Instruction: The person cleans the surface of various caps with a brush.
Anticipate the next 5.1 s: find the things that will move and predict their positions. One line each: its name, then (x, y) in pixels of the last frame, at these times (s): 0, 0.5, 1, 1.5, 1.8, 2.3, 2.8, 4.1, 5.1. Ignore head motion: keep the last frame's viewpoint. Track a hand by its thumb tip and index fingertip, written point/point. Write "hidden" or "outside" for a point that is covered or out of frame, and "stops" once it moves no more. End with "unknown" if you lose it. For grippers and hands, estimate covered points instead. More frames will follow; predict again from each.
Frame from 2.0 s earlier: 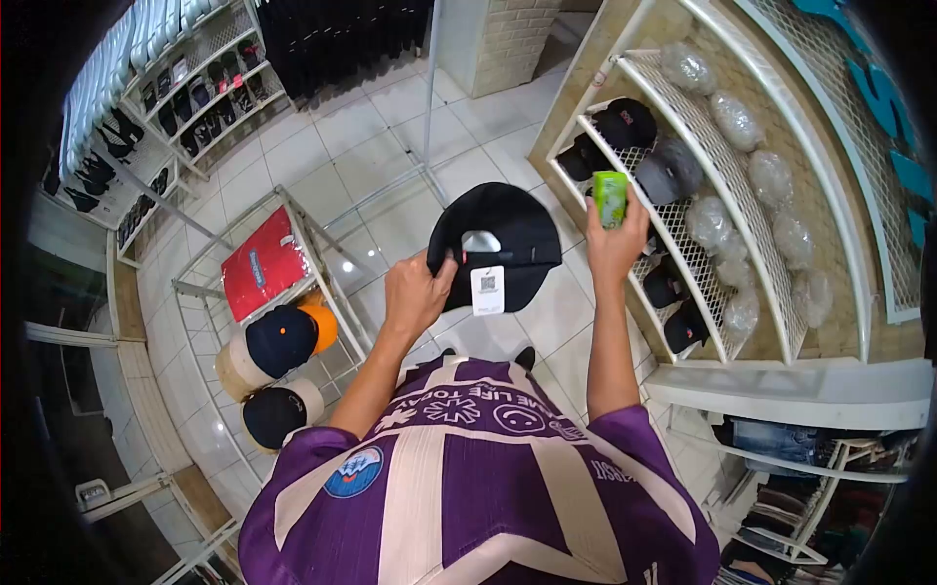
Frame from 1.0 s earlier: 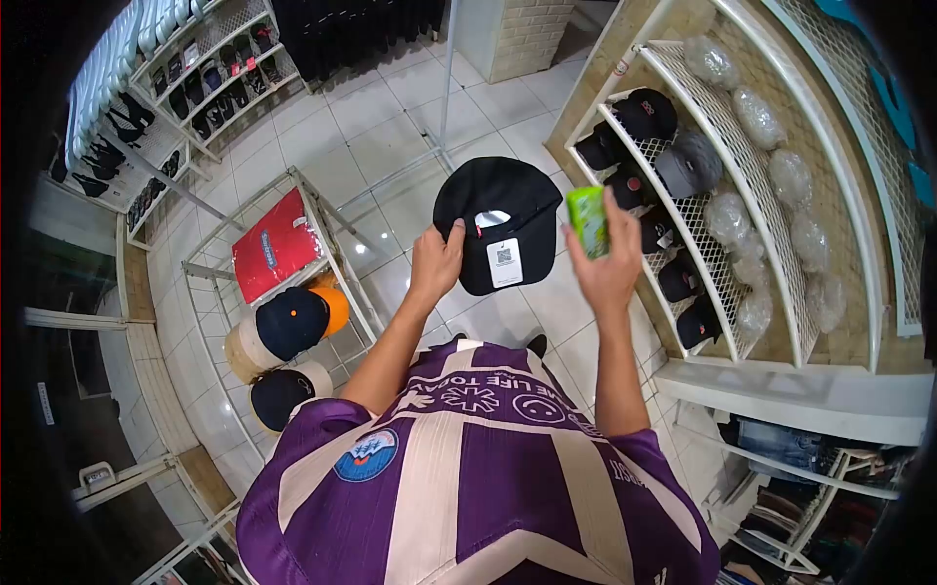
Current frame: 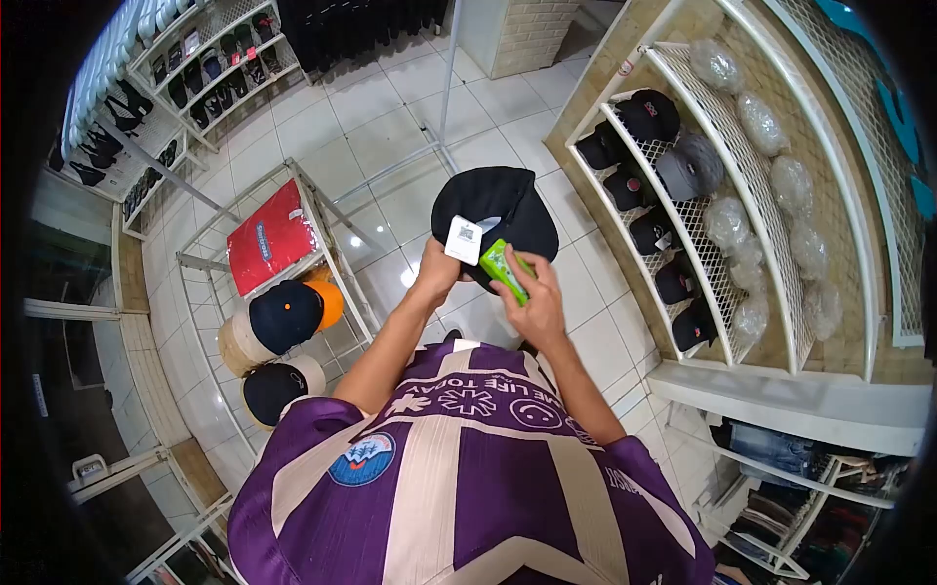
black cap with white tag: (495, 216) (508, 225) (505, 211) (571, 243) (653, 222) (712, 204) (682, 208) (639, 228) (664, 230)
green brush: (507, 269) (563, 227) (527, 265) (702, 221) (825, 183) (826, 115) (832, 129) hidden hidden
left hand: (466, 237)/(478, 236) (481, 230)/(491, 236) (477, 222)/(477, 216) (543, 208)/(537, 230) (639, 172)/(633, 178) (705, 158)/(694, 157) (677, 176)/(662, 176) (618, 209)/(609, 211) (646, 224)/(643, 222)
right hand: (494, 290)/(508, 247) (551, 244)/(567, 209) (518, 283)/(535, 247) (693, 224)/(718, 205) (816, 192)/(841, 176) (822, 118)/(830, 110) (650, 220)/(675, 197) (682, 231)/(695, 236) (716, 235)/(740, 228)

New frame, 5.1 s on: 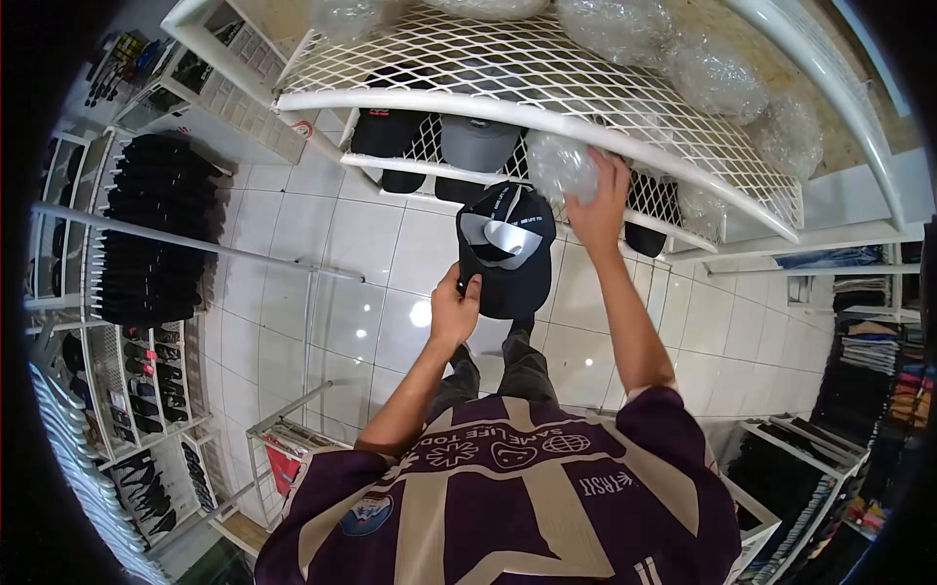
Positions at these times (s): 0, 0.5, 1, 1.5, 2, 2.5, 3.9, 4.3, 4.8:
black cap with white tag: (505, 252) (469, 320) (427, 344) (464, 348) (481, 322) (538, 281) (560, 139) (561, 143) (570, 146)
clear plastic stuffing ball: (562, 165) (482, 296) (443, 308) (491, 283) (500, 262) hidden hidden hidden hidden
left hand: (477, 277)/(476, 268) (449, 324)/(441, 297) (393, 338)/(390, 314) (424, 358)/(429, 331) (441, 341)/(447, 315) (499, 335)/(511, 312) (516, 173)/(498, 153) (492, 165)/(459, 138) (456, 350)/(419, 345)
right hand: (570, 190)/(594, 151) (500, 326)/(502, 285) (453, 344)/(471, 296) (481, 307)/(542, 286) (518, 283)/(545, 280) (524, 297)/(529, 287) (559, 186)/(553, 157) (565, 188)/(559, 161) (504, 299)/(517, 263)

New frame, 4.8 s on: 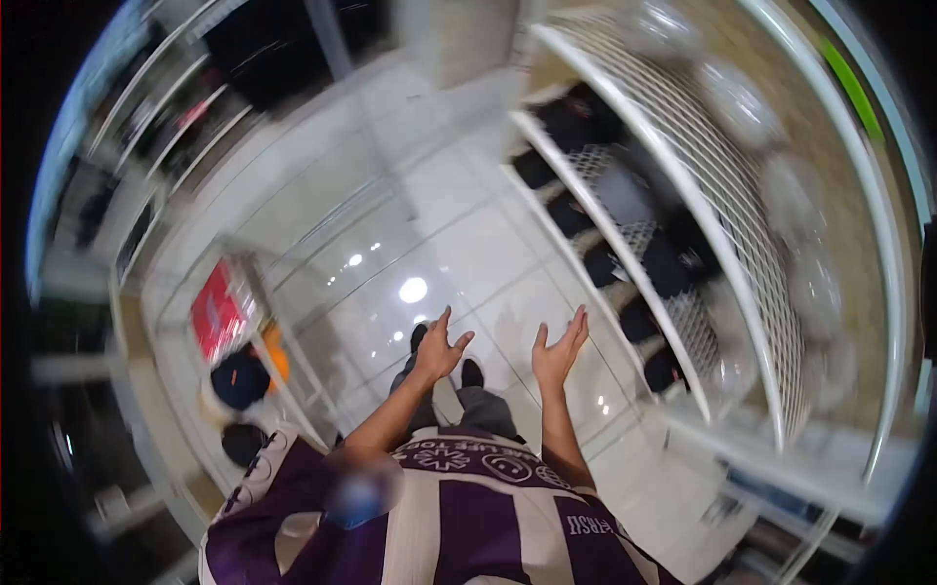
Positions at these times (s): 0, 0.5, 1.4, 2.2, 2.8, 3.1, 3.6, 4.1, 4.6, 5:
green brush: (852, 91) (852, 91) (852, 91) (852, 91) (852, 91) (842, 72) (457, 255) (276, 260) (254, 293) (244, 332)
black cap with cream brim: hidden (227, 470) (220, 459) (183, 402) (647, 317) (706, 303) (382, 410) (205, 441) (187, 430) (183, 421)
left hand: (471, 330)/(442, 300) (293, 435)/(292, 433) (257, 440)/(243, 450) (225, 421)/(231, 382) (528, 189)/(554, 179) (597, 165)/(608, 147) (324, 255)/(421, 239) (193, 371)/(263, 322) (216, 357)/(238, 346) (207, 360)/(225, 343)
right hand: (547, 324)/(584, 305) (316, 399)/(303, 388) (266, 427)/(262, 421) (223, 304)/(235, 301) (676, 187)/(661, 164) (840, 78)/(868, 79) (452, 323)/(410, 227) (269, 302)/(240, 247) (245, 319)/(224, 269) (236, 352)/(218, 309)

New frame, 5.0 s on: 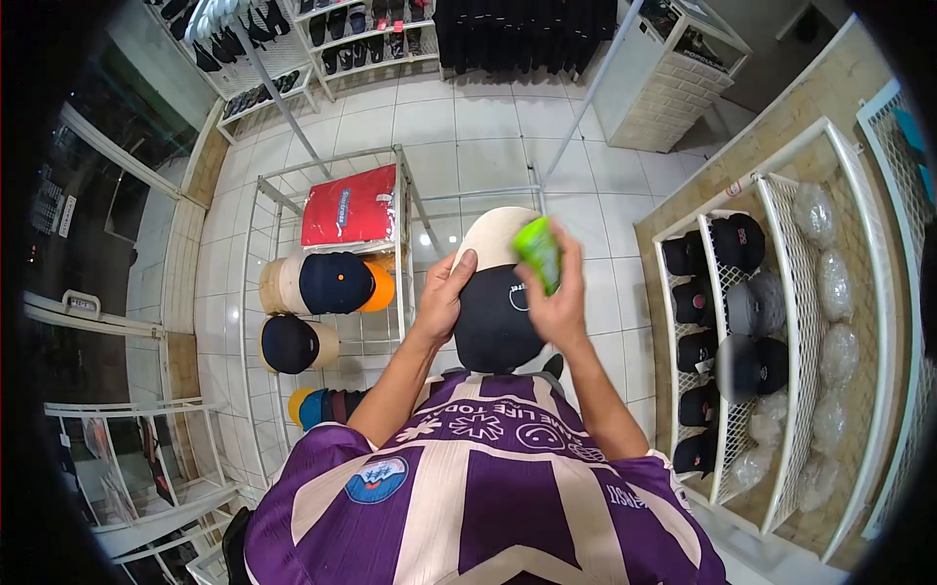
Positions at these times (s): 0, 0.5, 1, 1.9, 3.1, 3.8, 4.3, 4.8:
green brush: (537, 254) (553, 237) (553, 247) (546, 264) (513, 268) (510, 269) (545, 246) (505, 272)
black cap with cream brim: (498, 295) (503, 312) (503, 314) (502, 304) (529, 334) (521, 327) (520, 312) (515, 322)
left hand: (470, 252)/(492, 249) (474, 271)/(495, 272) (471, 274)/(497, 274) (466, 267)/(495, 267) (503, 310)/(505, 297) (492, 312)/(493, 304) stops
right hand: (527, 265)/(551, 223) (531, 256)/(558, 214) (540, 256)/(563, 220) (531, 281)/(558, 233) (512, 294)/(506, 238) (509, 294)/(498, 242) (541, 267)/(544, 221) (510, 293)/(502, 247)

